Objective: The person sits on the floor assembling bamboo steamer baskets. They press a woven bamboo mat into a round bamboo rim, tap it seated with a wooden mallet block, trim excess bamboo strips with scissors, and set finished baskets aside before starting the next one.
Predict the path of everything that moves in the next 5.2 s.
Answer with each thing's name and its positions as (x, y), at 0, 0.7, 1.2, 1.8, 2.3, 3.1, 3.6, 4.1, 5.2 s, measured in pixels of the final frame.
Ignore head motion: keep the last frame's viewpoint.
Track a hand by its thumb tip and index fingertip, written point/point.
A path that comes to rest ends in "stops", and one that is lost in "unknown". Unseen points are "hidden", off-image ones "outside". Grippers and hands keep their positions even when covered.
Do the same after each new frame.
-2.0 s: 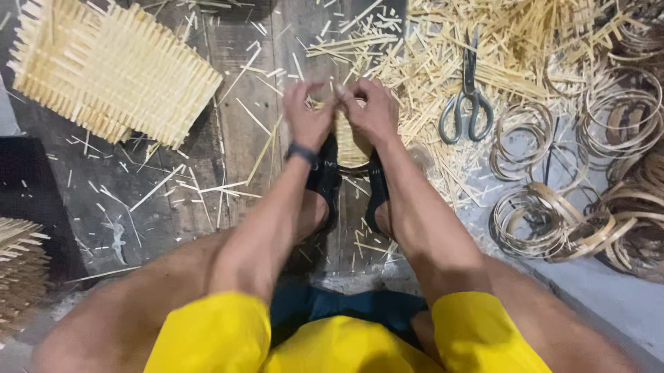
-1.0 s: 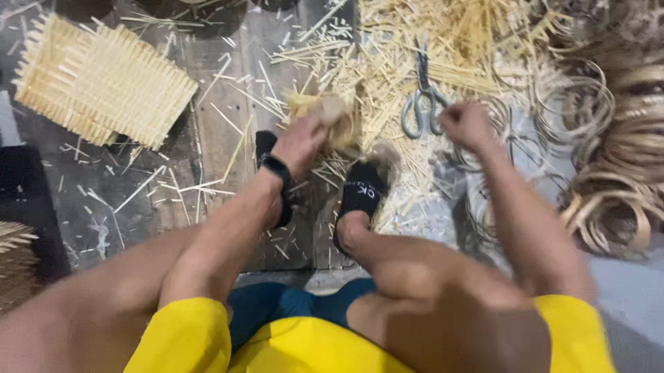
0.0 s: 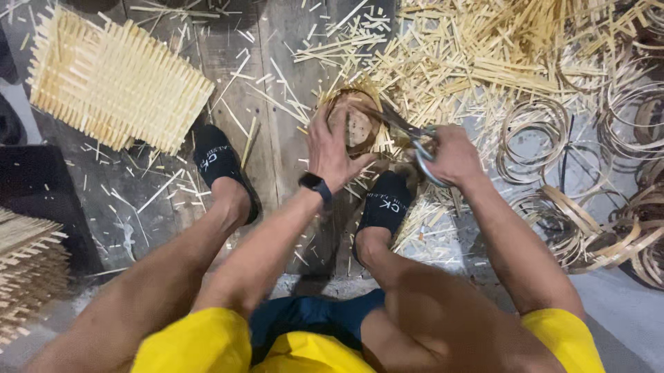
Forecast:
large metal scissors: (413, 135) (424, 118) (416, 115) (408, 115) (414, 116) (412, 111) (415, 113) (434, 103) (467, 90)
left hand: (365, 153)/(351, 102) (361, 151)/(364, 109) (365, 139)/(346, 101) (349, 143)/(360, 102) (363, 145)/(365, 119) (359, 142)/(352, 99) (350, 150)/(364, 114) (347, 149)/(364, 122) (332, 133)/(341, 132)
right hand: (408, 153)/(432, 145) (430, 135)/(454, 120) (426, 131)/(450, 116) (427, 124)/(444, 122) (424, 134)/(449, 117) (420, 132)/(446, 120) (433, 134)/(450, 115) (447, 120)/(454, 109) (380, 140)/(382, 144)

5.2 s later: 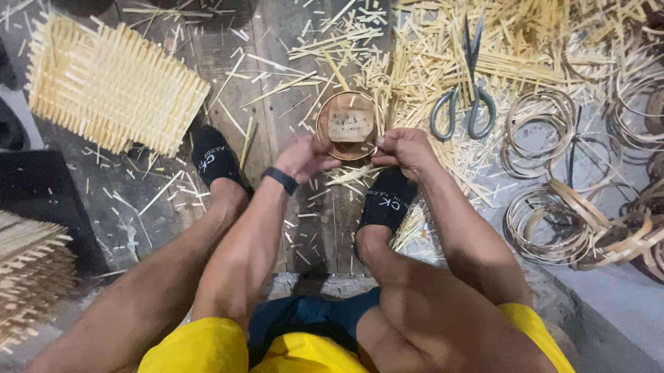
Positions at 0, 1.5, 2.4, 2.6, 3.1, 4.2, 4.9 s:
round wooden block with handle: (349, 124) (345, 130) (385, 130) (397, 134) (348, 124) (308, 116) hidden
round woven bamboo basket: (349, 126) (333, 123) (205, 65) outside hidden hidden hidden
square woven bamboo mat: (145, 91) (145, 91) (145, 91) (145, 91) (145, 91) (121, 68) (310, 117)
square woven bamboo mat: hidden hidden hidden hidden hidden (135, 91) (218, 69)
left hand: (328, 131)/(337, 130) (320, 109)/(328, 104) (159, 47)/(173, 52) outside (324, 111)/(331, 130) (104, 89)/(101, 65) (304, 163)/(286, 131)
right hand: (377, 138)/(379, 142) (334, 140)/(344, 134) (405, 121)/(384, 122) (418, 124)/(396, 126) (366, 125)/(348, 128) (357, 137)/(353, 139) (335, 120)/(340, 115)

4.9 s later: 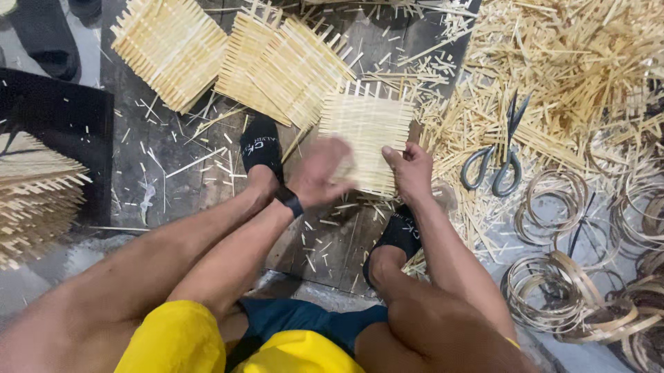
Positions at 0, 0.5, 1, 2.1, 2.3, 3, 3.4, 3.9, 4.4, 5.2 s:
square woven bamboo mat: (365, 140) (360, 140) (359, 154) (378, 166) stops
thin bamboo rim ring: hidden hidden hidden (440, 261) (405, 255) (402, 159) (399, 154) (380, 159) stops
left hand: (348, 178)/(344, 146) (332, 146)/(324, 136) (338, 161)/(325, 141) (427, 184)/(437, 188) (402, 121)/(402, 184) (359, 99)/(368, 115) (369, 103)/(357, 123) (349, 149)/(349, 144) (344, 142)/(341, 140) (353, 140)/(350, 134)
right hand: (385, 149)/(388, 145) (384, 152)/(391, 148) (484, 175)/(497, 178) (442, 213)/(457, 204) (408, 205)/(419, 203) (478, 135)/(448, 152) (455, 135)/(431, 155) (412, 159)/(418, 154) stops

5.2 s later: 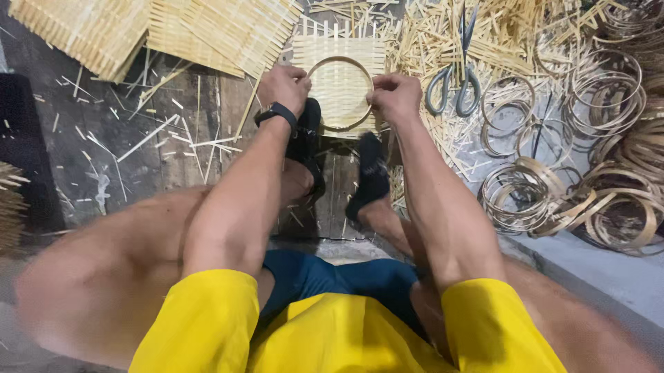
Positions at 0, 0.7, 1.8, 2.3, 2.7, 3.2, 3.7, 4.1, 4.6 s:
large metal scissors: (459, 70) (459, 70) (459, 70) (459, 70) (459, 70) (465, 62) (461, 93) (400, 81) (419, 89)
round wooden block with handle: hidden hidden hidden hidden (367, 46) (351, 82) (361, 71) (357, 72) (365, 73)
square woven bamboo mat: (338, 83) (338, 83) (352, 80) (349, 78) (384, 64) (373, 61) (381, 48) (368, 51) (377, 49)
thin bamboo rim ring: (339, 93) (337, 95) (347, 96) (345, 99) (367, 70) (349, 83) (357, 72) (354, 72) (363, 73)
left hand: (309, 79)/(304, 73) (305, 89)/(302, 86) (346, 55)/(344, 59) (344, 60)/(340, 69) (353, 86)/(353, 77) (364, 101)/(341, 60) (365, 103)/(383, 72) (358, 101)/(358, 72) (383, 95)/(353, 58)
right hand: (370, 95)/(373, 85) (369, 80)/(375, 83) (353, 112)/(352, 127) (368, 71)/(375, 88) (531, 67)/(541, 67) (436, 101)/(453, 92) (430, 129)/(431, 137) (383, 112)/(390, 126) (406, 118)/(429, 120)

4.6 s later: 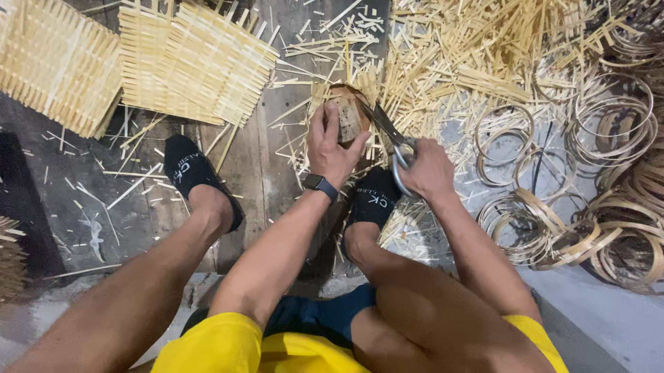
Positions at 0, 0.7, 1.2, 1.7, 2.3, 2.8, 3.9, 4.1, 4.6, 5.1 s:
large metal scissors: (396, 143) (406, 123) (396, 116) (394, 120) (404, 118) (406, 116) (440, 98) stops
round wooden block with handle: (345, 116) (350, 118) (352, 126) (342, 126) (339, 122) (337, 121) (338, 123) (334, 129) (342, 149) (336, 136)
square woven bamboo mat: (343, 117) (344, 120) (346, 123) (339, 125) (338, 122) (335, 121) (336, 124) (333, 129) (340, 150) (335, 138)
thin bamboo rim ring: (343, 116) (346, 120) (347, 126) (340, 126) (339, 122) (334, 121) (337, 124) (333, 129) (341, 149) (335, 138)
left hand: (366, 137)/(332, 102) (354, 139)/(341, 98) (349, 147)/(350, 111) (329, 150)/(352, 125) (345, 147)/(347, 115) (337, 141)/(332, 98) (339, 135)/(333, 110) (322, 98)/(322, 97) (330, 113)/(330, 108) (319, 152)/(322, 146)
right hand: (392, 157)/(418, 156) (407, 143)/(434, 131) (401, 138)/(426, 119) (403, 130)/(422, 120) (412, 131)/(430, 120) (410, 133)/(434, 118) (427, 121)/(453, 119) (417, 128)/(436, 111) (365, 132)/(365, 133) (362, 141)/(362, 141)

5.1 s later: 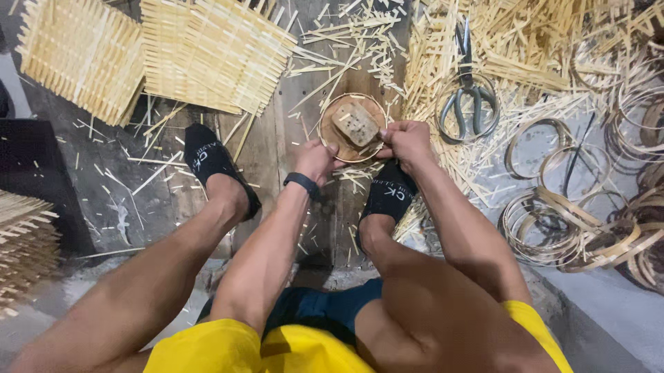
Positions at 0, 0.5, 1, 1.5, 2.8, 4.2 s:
round wooden block with handle: (355, 126) (364, 121) (381, 123) (361, 124) hidden hidden
square woven bamboo mat: (354, 128) (355, 111) (225, 51) hidden hidden hidden
square woven bamboo mat: (237, 54) (237, 54) (237, 54) (237, 54) (337, 109) (342, 120)
thin bamboo rim ring: (354, 128) (355, 111) (225, 51) hidden hidden hidden
thin bamboo rim ring: (469, 108) (469, 108) (469, 108) (469, 108) (469, 108) (376, 185)
left hand: (337, 143)/(340, 137) (341, 104)/(341, 99) (175, 17)/(197, 28) (321, 89)/(326, 83) (336, 156)/(326, 136) (342, 71)/(357, 131)
right hand: (382, 131)/(382, 132) (354, 132)/(369, 124) (396, 124)/(381, 118) (389, 120)/(378, 125) (366, 116)/(371, 113) (364, 143)/(362, 131)

